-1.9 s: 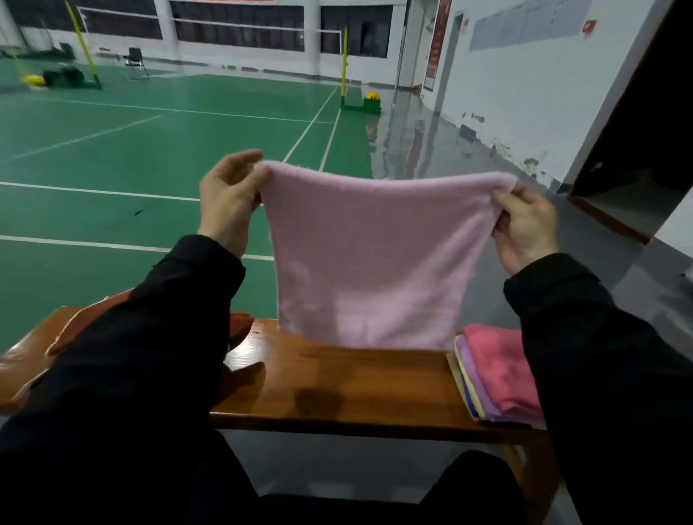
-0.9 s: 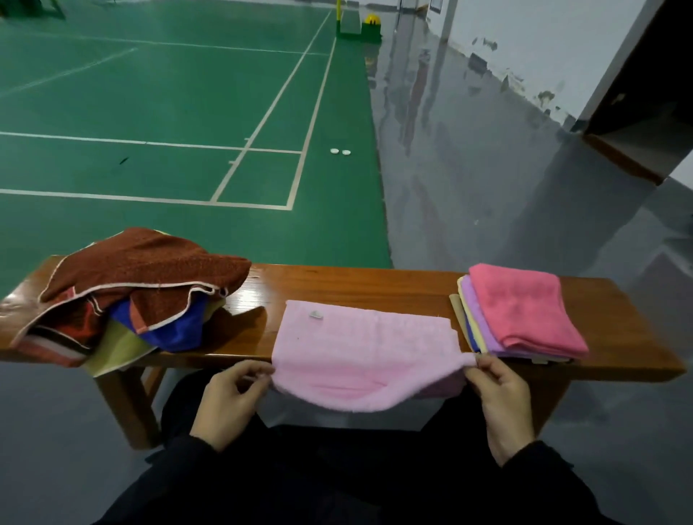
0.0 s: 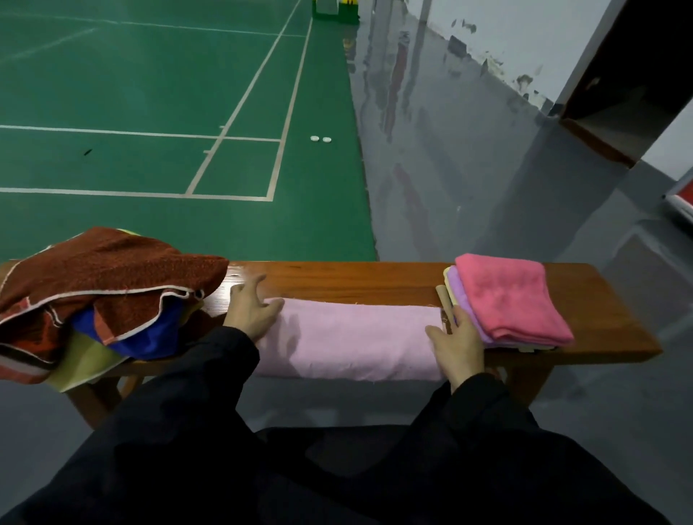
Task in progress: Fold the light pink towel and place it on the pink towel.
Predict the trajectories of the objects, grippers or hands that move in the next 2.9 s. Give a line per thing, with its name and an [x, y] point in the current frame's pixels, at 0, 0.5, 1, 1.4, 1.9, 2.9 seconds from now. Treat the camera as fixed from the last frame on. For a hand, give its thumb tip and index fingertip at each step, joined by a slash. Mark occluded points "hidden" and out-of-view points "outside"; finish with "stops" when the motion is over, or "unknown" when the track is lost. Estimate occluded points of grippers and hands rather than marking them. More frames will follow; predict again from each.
light pink towel: [349, 340] [351, 335] [348, 312] [346, 311] [350, 312] [391, 299]
left hand: [280, 300]/[267, 278] [343, 334]/[330, 302] [336, 308]/[320, 281] [290, 302]/[253, 291] [292, 304]/[267, 298] [438, 295]/[428, 277]
right hand: [429, 330]/[439, 298] [364, 327]/[374, 301] [368, 300]/[378, 277] [400, 307]/[427, 288] [414, 311]/[428, 293] [447, 302]/[458, 284]

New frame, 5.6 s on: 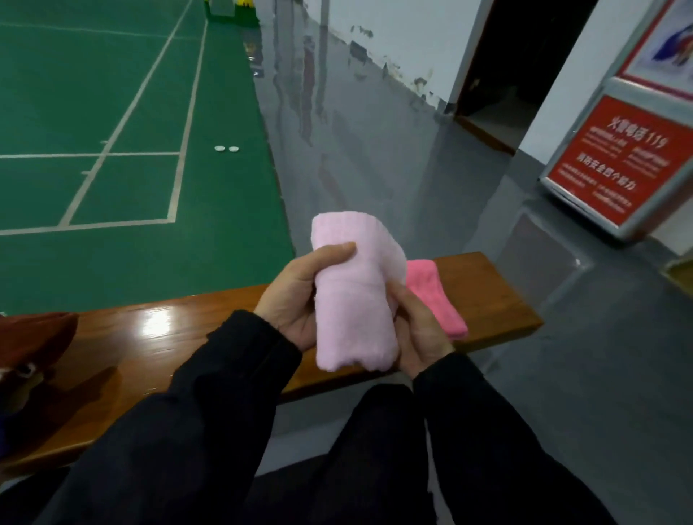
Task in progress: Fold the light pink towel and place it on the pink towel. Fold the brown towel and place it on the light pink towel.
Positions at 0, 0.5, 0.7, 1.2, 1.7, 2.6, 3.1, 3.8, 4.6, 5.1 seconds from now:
light pink towel: [355, 292] [419, 275] [403, 297] [414, 291] [459, 275] hidden hidden [384, 304] stops
brown towel with white trim: [33, 338] [33, 338] [33, 338] [33, 338] [33, 338] outside outside [181, 253] [275, 307] [212, 294]
stack of folded towels with bright pink one: [433, 294] [433, 294] [433, 294] [422, 328] [412, 305] [386, 323] stops
left hand: [358, 252]/[381, 272] [405, 245]/[418, 260] [370, 281]/[348, 279] [419, 297]/[376, 291] [393, 279]/[382, 284] outside outside [8, 102]/[48, 113] unknown
right hand: [383, 285]/[361, 279] [440, 255]/[452, 240] [429, 280]/[441, 263] [435, 276]/[436, 285] [399, 261]/[397, 257] outside outside [224, 121]/[221, 150] [328, 281]/[324, 290] [281, 257]/[232, 276]

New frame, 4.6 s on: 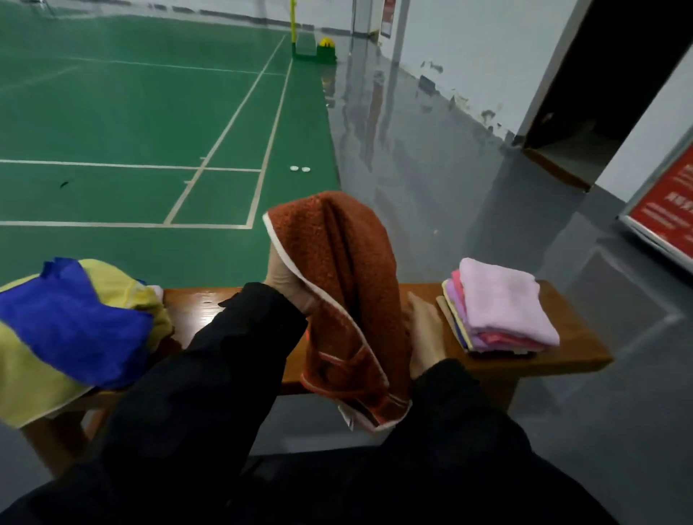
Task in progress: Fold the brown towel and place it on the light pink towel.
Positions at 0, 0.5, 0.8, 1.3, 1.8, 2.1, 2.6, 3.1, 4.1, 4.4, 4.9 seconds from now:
brown towel with white trim: [346, 303] [309, 279] [296, 313] [333, 245] [325, 284] [321, 281] [324, 211] [322, 331] [331, 339] [336, 341] [341, 341]
right hand: [403, 281]/[395, 290] [373, 252]/[333, 263] [390, 241]/[367, 247] [442, 177]/[437, 179] [429, 205]/[437, 187] [418, 221]/[416, 194] [428, 141]/[424, 139] [415, 383]/[406, 375] [408, 334]/[411, 337] [408, 337]/[415, 340] [404, 322]/[414, 323]

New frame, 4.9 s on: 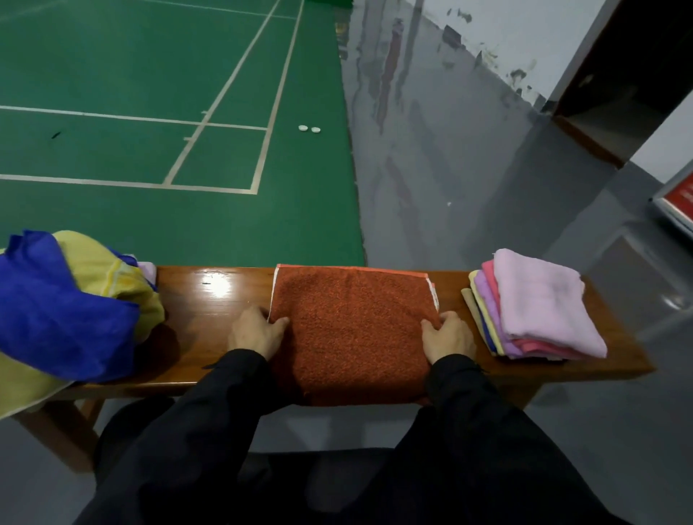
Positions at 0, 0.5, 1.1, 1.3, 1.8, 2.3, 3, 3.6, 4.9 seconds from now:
brown towel with white trim: [353, 333] [366, 338] [348, 353] [338, 344] [339, 226] [337, 337] [336, 338] [336, 335] [337, 327]
left hand: [287, 317]/[275, 322] [304, 338]/[290, 335] [268, 322]/[274, 303] [241, 312]/[252, 287] [208, 210]/[215, 192] [248, 337]/[254, 325] [271, 315]/[269, 306] [265, 302]/[274, 294] [327, 324]/[315, 292]
right hand: [426, 319]/[437, 319] [427, 321]/[469, 299] [430, 335]/[425, 305] [435, 326]/[424, 307] [460, 228]/[455, 213] [422, 329]/[415, 319] [394, 320]/[397, 313] [389, 316]/[386, 300] [353, 327]/[363, 297]

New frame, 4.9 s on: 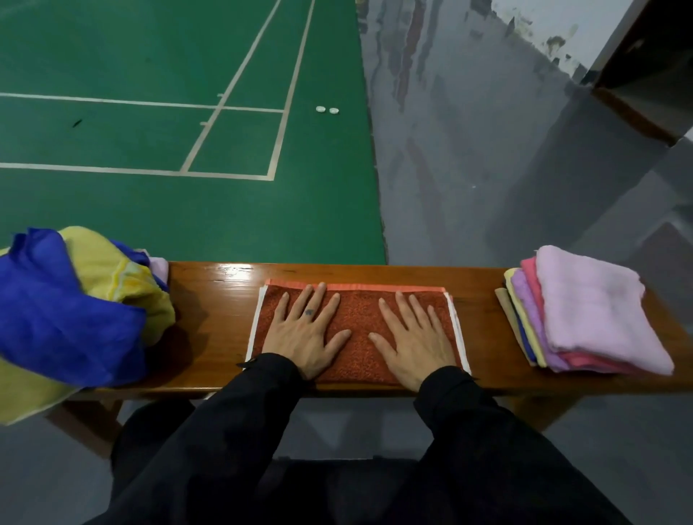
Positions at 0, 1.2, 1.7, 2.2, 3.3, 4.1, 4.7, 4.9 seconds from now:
brown towel with white trim: [357, 330] [434, 345] [415, 330] [413, 333] [495, 322] [633, 305] [649, 329] [649, 329]
left hand: [346, 327]/[333, 291] [402, 301]/[394, 273] [396, 328]/[366, 312] [398, 345]/[367, 310] [480, 334]/[491, 313] [597, 303]/[570, 257] [533, 256]/[536, 268] [399, 255]/[401, 261]
right hand: [375, 331]/[385, 297] [490, 304]/[500, 289] [431, 339]/[447, 308] [431, 325]/[442, 331] [491, 309]/[462, 303] [673, 281]/outside [536, 263]/[525, 273] [397, 257]/[391, 266]

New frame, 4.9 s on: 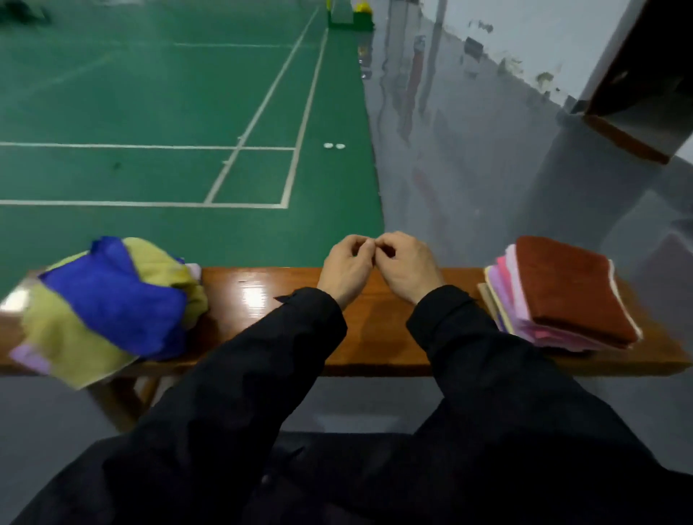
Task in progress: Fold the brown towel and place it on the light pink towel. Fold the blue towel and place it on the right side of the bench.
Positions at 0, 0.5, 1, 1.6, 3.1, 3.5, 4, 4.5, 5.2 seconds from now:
blue towel: [117, 298] [78, 285] [146, 265] [284, 284] [303, 283] [329, 213] [323, 313] [322, 326] [322, 300]
left hand: [374, 242]/[378, 250] [155, 307]/[128, 293] [142, 250]/[135, 242] [298, 226]/[303, 224] [279, 251]/[274, 267] [257, 166]/[265, 144] [281, 364]/[285, 351] [284, 370]/[284, 361] [264, 286]/[264, 280]
right hand: [373, 245]/[370, 253] [245, 289]/[243, 294] [226, 286]/[228, 249] [328, 231]/[335, 219] [406, 210]/[396, 201] [436, 134]/[422, 138] [430, 351]/[414, 346] [411, 324]/[403, 326] [387, 263]/[389, 271]

